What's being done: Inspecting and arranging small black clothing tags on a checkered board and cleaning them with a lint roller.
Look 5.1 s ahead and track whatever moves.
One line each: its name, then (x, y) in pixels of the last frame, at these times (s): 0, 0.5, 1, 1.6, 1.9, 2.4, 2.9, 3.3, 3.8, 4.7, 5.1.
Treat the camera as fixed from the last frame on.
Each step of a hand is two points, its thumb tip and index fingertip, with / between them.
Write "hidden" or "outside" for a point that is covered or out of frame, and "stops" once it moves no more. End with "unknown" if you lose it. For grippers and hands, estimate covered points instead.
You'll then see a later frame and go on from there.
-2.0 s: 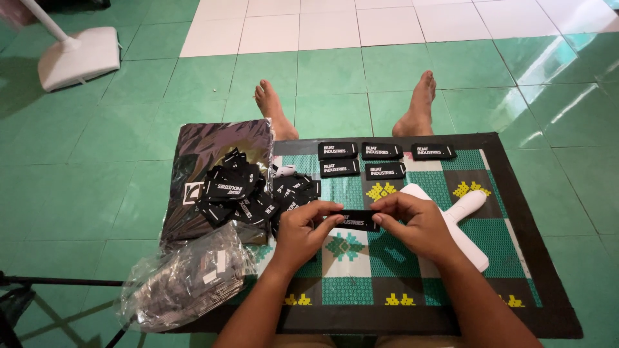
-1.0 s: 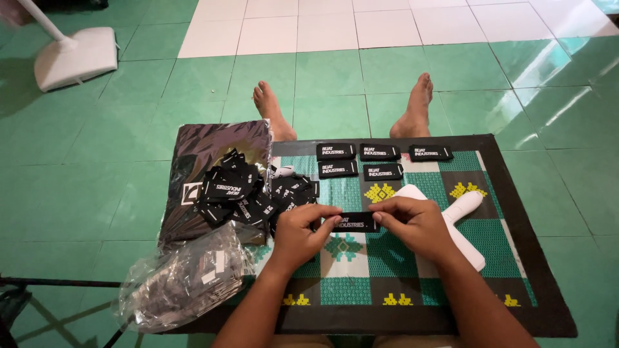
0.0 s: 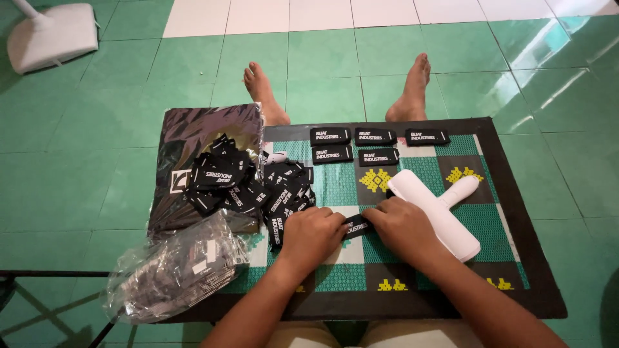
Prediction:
black clothing tag: (356, 226) (357, 225) (356, 225) (352, 225) (352, 226) (355, 225) (357, 226) (357, 226) (355, 225) (342, 231) (341, 228)
white lint roller: (439, 212) (439, 212) (439, 212) (439, 212) (439, 212) (439, 212) (439, 212) (436, 212) (399, 228) (375, 234) (374, 231)
left hand: (345, 225)/(338, 225) (344, 228)/(342, 233) (339, 264)/(341, 236) (340, 271)/(341, 235) (343, 269)/(343, 234) (340, 279)/(348, 235) (338, 293)/(349, 238) (338, 294)/(349, 239) (336, 292)/(347, 238) (335, 288)/(340, 234) (331, 290)/(340, 239)
right hand: (374, 215)/(369, 214) (373, 217)/(368, 217) (376, 220)/(366, 216) (359, 222)/(356, 222) (361, 225)/(355, 222) (380, 229)/(360, 219) (393, 220)/(391, 194) (416, 222)/(416, 177) (379, 230)/(382, 180) (354, 242)/(346, 199) (350, 241)/(344, 199)

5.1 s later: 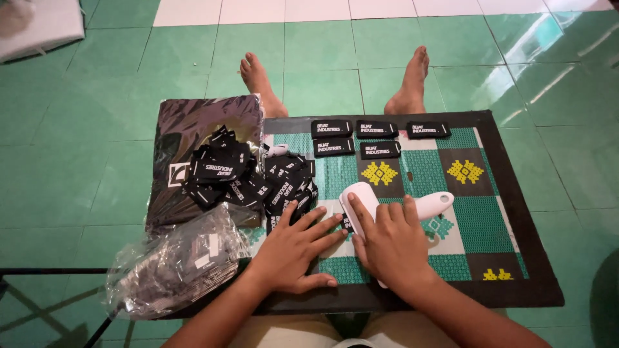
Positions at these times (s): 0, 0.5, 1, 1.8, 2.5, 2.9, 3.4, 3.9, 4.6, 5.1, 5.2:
black clothing tag: (348, 221) (352, 222) (358, 221) (350, 222) (348, 222) (349, 222) (360, 220) (364, 220) (353, 224) stops
white lint roller: (382, 224) (388, 227) (407, 225) (388, 230) (384, 229) (385, 229) (409, 225) (430, 224) (391, 231) stops
right hand: (356, 234)/(350, 192) (358, 233)/(355, 190) (378, 228)/(376, 188) (362, 233)/(362, 189) (353, 236)/(346, 196) (357, 236)/(348, 197) (380, 229)/(372, 191) (397, 228)/(399, 183) (363, 228)/(357, 193) (359, 236)/(349, 198) (361, 235)/(349, 198)

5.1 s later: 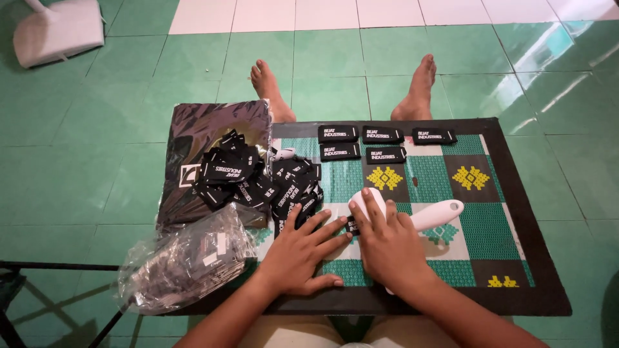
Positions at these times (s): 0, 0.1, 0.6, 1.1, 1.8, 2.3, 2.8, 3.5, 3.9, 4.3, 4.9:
black clothing tag: (353, 225) (353, 225) (361, 223) (368, 222) (355, 226) (353, 227) (360, 225) (368, 224) (354, 227) (352, 226) (361, 224)
white lint roller: (390, 233) (391, 233) (407, 230) (430, 228) (393, 235) (394, 237) (404, 234) (426, 233) (392, 236) (392, 235) (407, 232)
left hand: (344, 283)/(351, 235) (345, 283)/(351, 235) (346, 283)/(352, 235) (346, 283)/(353, 235) (345, 283)/(352, 235) (345, 285)/(351, 237) (346, 286)/(351, 236) (347, 289)/(353, 237) (345, 289)/(352, 235) (342, 293)/(351, 235) (337, 305)/(353, 235)
right hand: (363, 238)/(353, 201) (364, 237)/(353, 201) (382, 230)/(369, 197) (403, 226)/(399, 189) (361, 235)/(356, 203) (365, 234)/(354, 203) (377, 228)/(365, 201) (397, 225)/(396, 190) (363, 235)/(357, 201) (364, 233)/(353, 204) (380, 227)/(367, 199)

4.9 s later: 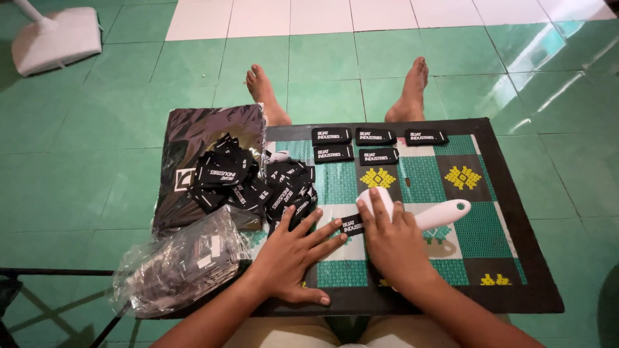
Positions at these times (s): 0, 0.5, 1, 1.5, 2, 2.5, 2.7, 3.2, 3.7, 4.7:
black clothing tag: (354, 224) (361, 223) (360, 224) (355, 225) (353, 225) (351, 225) (351, 224) (351, 225) (352, 226) (353, 206)
white lint roller: (399, 232) (435, 222) (442, 222) (450, 221) stops
left hand: (332, 305)/(347, 236) (331, 306)/(348, 236) (333, 305)/(348, 236) (332, 302)/(347, 235) (332, 301)/(347, 235) (333, 300)/(348, 235) (333, 297)/(348, 234) (333, 297)/(348, 234) (334, 298)/(349, 236) (351, 231)/(343, 216)
right hand: (374, 227)/(361, 200) (407, 225)/(397, 190) (419, 218)/(411, 183) (371, 226)/(364, 224) (362, 222)/(359, 219) (356, 224)/(352, 217) (356, 224)/(353, 216) (359, 225)/(354, 218) (356, 227)/(351, 222) (362, 199)/(364, 195)

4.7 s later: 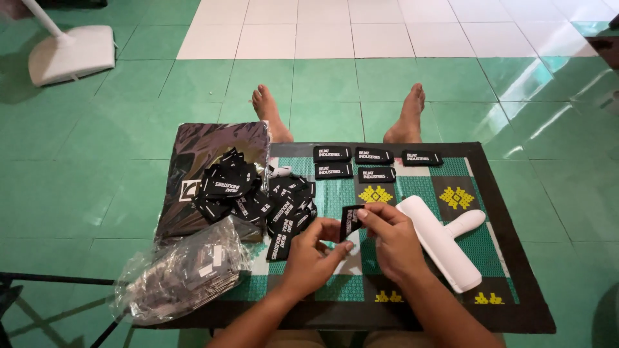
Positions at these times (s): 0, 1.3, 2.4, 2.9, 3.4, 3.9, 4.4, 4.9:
black clothing tag: (352, 220) (351, 241) (354, 240) (352, 239) stops
left hand: (350, 245)/(343, 230) (333, 249)/(334, 237) (337, 241)/(340, 232) (334, 238)/(338, 232) (332, 263)/(335, 246) (331, 282)/(337, 251) (333, 289)/(338, 251) (330, 305)/(338, 250)
right hand: (361, 214)/(363, 210) (367, 234)/(367, 232) (370, 237)/(369, 236) (369, 231)/(367, 234) (359, 226)/(364, 228) (358, 226)/(364, 227) (367, 224)/(376, 220) (415, 252)/(418, 198)

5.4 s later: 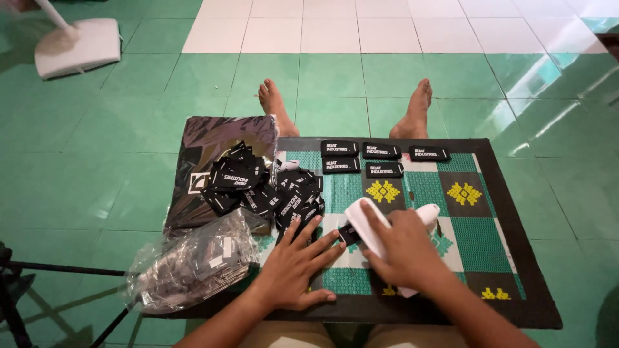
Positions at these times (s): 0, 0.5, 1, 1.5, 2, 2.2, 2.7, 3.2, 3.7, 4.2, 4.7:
white lint roller: (390, 241) (379, 241) (380, 240) (413, 227) (396, 236) (384, 242) (382, 240) (408, 227) (403, 233) (382, 238) (390, 233)
right hand: (359, 251)/(361, 202) (356, 250)/(342, 210) (360, 246)/(342, 212) (388, 235)/(379, 196) (373, 240)/(365, 199) (359, 245)/(351, 207) (356, 241)/(343, 212) (385, 227)/(369, 198) (377, 233)/(372, 194) (358, 243)/(344, 210) (366, 234)/(350, 207)

